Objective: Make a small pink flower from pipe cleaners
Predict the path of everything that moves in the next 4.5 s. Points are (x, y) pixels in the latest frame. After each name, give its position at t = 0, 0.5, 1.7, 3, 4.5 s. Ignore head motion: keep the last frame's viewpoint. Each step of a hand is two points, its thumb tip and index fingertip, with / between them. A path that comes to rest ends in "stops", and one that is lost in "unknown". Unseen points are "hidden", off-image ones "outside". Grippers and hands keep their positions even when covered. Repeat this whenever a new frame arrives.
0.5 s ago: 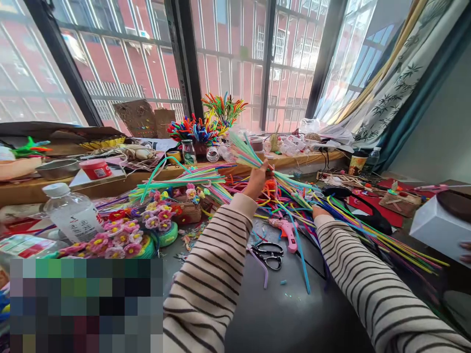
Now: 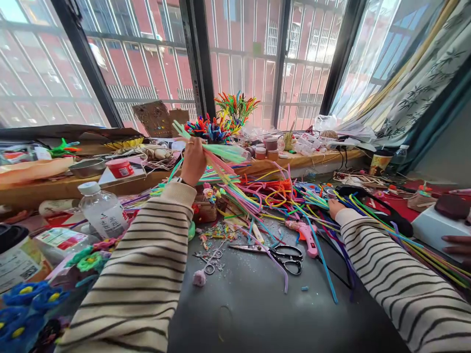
bundle of pastel pipe cleaners: (210, 152) hidden (202, 181) stops
bundle of red and orange pipe cleaners: (271, 186) (271, 186) (270, 176) (290, 138) (350, 192)
right hand: (328, 209)/(323, 202) (270, 192)/(268, 183) (281, 179)/(282, 173) (310, 140)/(314, 136) (335, 199)/(335, 199)

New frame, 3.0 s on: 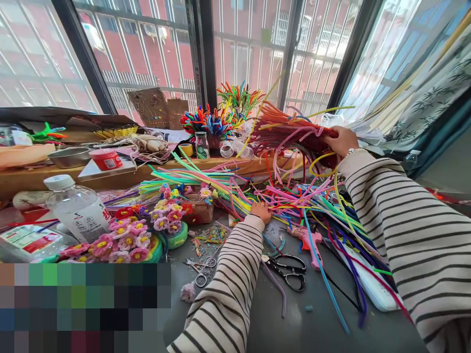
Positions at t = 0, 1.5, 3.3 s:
bundle of red and orange pipe cleaners: (298, 135) (363, 199) (352, 199)
bunch of mixed-color pipe cleaners: (291, 199) (291, 199) (266, 194)
left hand: (274, 211)/(268, 203) (268, 210)/(266, 208) (265, 223)/(262, 215)
right hand: (322, 138)/(326, 134) (347, 206)/(346, 206) (280, 200)/(279, 200)

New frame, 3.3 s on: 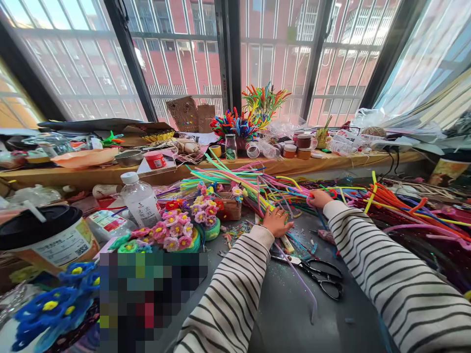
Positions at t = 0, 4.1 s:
bunch of mixed-color pipe cleaners: (294, 194) (285, 175)
left hand: (294, 223)/(290, 215) (269, 168)/(268, 166)
right hand: (309, 201)/(308, 201) (329, 225)/(341, 230)

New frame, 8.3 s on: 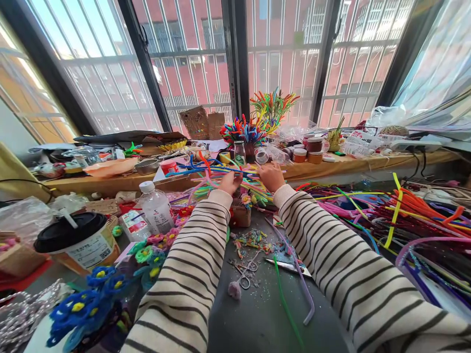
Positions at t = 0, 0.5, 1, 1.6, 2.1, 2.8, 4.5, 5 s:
bunch of mixed-color pipe cleaners: (235, 175) (238, 183) (240, 184) (228, 181) stops
dark green pipe cleaner: (284, 299) (284, 299) (284, 299) (283, 301) (288, 271) hidden hidden hidden
lilac pipe cleaner: (297, 265) (297, 265) (297, 265) (297, 265) (307, 302) hidden hidden hidden
left hand: (236, 167)/(238, 167) (238, 170)/(239, 167) (242, 187)/(241, 182) (258, 214)/(256, 198) (271, 308)/(274, 285) (252, 276)/(259, 261) (223, 271)/(228, 262) (246, 282)/(244, 266)
right hand: (258, 174)/(258, 175) (262, 184)/(260, 184) (269, 189)/(265, 179) (293, 319)/(291, 319) (284, 256)/(288, 248) (244, 174)/(241, 173) unknown

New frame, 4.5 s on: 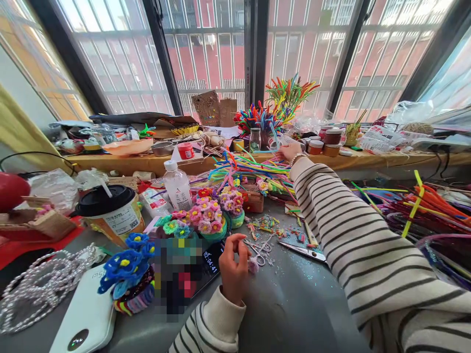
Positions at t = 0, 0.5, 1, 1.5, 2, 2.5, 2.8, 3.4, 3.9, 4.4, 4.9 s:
small pink pipe cleaner flower: (253, 265) (253, 265) (252, 263) (244, 261) (244, 267) (234, 268) (227, 262) (245, 271) (233, 269) (267, 242) (261, 241)
small silver scissors: (261, 251) (261, 251) (261, 251) (261, 251) (261, 251) (261, 251) (261, 251) (261, 251) (259, 248) (280, 241) (273, 263)
left hand: (244, 246)/(247, 240) (263, 259)/(261, 245) (255, 261)/(256, 250) (250, 256)/(253, 248) (254, 267)/(243, 240) (245, 270)/(252, 259) (236, 271)/(243, 268) (248, 283)/(246, 291) (238, 276)/(237, 286) (260, 247)/(268, 243) (251, 246)/(261, 243)

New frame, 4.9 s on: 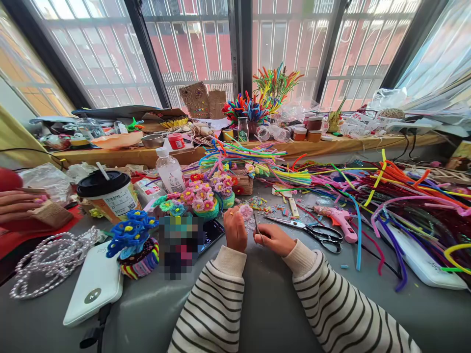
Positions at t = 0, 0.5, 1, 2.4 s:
small pink pipe cleaner flower: (246, 212) (245, 214) (230, 213) (245, 207)
left hand: (237, 216)/(247, 215) (235, 215)/(244, 224) (235, 218)/(235, 218) (246, 209)/(246, 207)
right hand: (253, 236)/(259, 245) (255, 229)/(262, 240) (265, 231)/(267, 228) (254, 209)/(254, 209)

